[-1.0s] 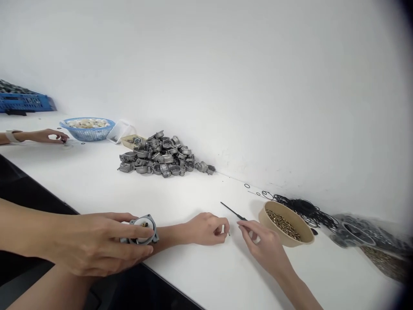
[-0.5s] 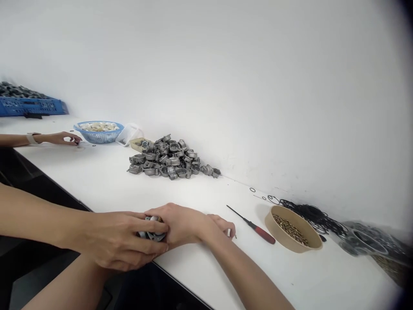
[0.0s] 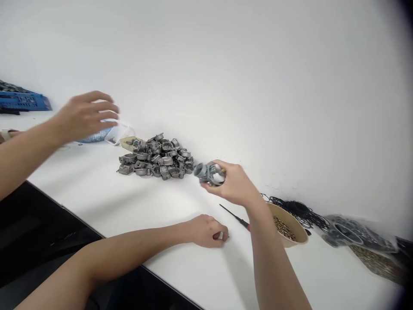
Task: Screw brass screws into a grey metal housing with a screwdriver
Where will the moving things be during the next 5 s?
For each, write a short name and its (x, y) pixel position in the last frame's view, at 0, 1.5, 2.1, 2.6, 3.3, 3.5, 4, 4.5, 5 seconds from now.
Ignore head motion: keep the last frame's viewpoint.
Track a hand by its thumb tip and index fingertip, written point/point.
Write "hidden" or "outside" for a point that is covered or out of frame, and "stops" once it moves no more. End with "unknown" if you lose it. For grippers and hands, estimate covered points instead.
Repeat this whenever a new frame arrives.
grey metal housing body: (210, 174) (211, 199) (208, 203) (210, 204) (217, 212) (219, 215) (229, 233) (236, 235) (237, 232)
grey metal housing cover: hidden (170, 157) (213, 196) (212, 199) (220, 207) (222, 211) (229, 229) (237, 228) (238, 226)
right hand: (200, 188)/(199, 177) (214, 203)/(213, 200) (208, 208)/(207, 207) (220, 204)/(219, 200) (267, 211)/(270, 211) (267, 211)/(271, 212) (271, 212)/(271, 211) (271, 217)/(270, 214) (255, 251)/(254, 249)

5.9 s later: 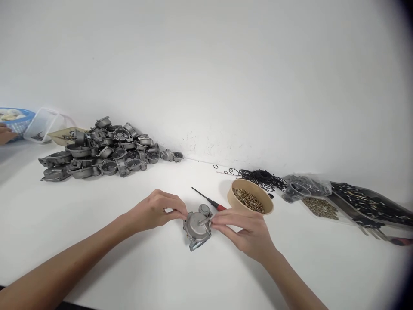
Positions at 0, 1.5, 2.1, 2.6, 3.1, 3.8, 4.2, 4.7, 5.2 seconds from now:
red-handled screwdriver: (214, 204) (217, 206) (248, 179) (220, 202) (216, 208) (215, 203) (215, 210) (215, 203) (219, 200)
small brass screw: (210, 224) hidden hidden (202, 228) (202, 227) (203, 227) (203, 228) (203, 224) hidden
left hand: (186, 215)/(189, 219) (189, 242)/(199, 215) (201, 251)/(210, 213) (203, 250)/(211, 212) (204, 248)/(211, 213) (202, 249)/(211, 214) (200, 251)/(211, 216) (200, 243)/(205, 201) (198, 262)/(205, 209)
right hand: (217, 223)/(212, 225) (225, 211)/(219, 208) (258, 174)/(246, 160) (242, 198)/(223, 190) (229, 213)/(211, 193) (224, 211)/(214, 186) (228, 212)/(214, 201) (220, 212)/(214, 188) (227, 210)/(227, 182)

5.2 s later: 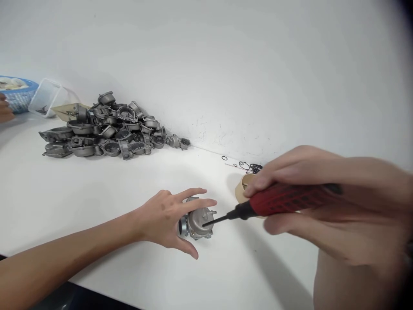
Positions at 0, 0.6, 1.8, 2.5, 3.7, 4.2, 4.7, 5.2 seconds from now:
red-handled screwdriver: (258, 205) (228, 210) (217, 206) (221, 211) (221, 214) (221, 209) (271, 182) (277, 193)
left hand: (199, 261)/(212, 203) (202, 251)/(212, 208) (205, 249)/(211, 205) (206, 248)/(210, 205) unknown
right hand: (252, 215)/(267, 176) (224, 221)/(222, 183) (220, 212)/(213, 157) (222, 216)/(221, 180) (224, 224)/(220, 188) (223, 218)/(222, 190) (274, 183)/(300, 158) (280, 195)/(282, 193)

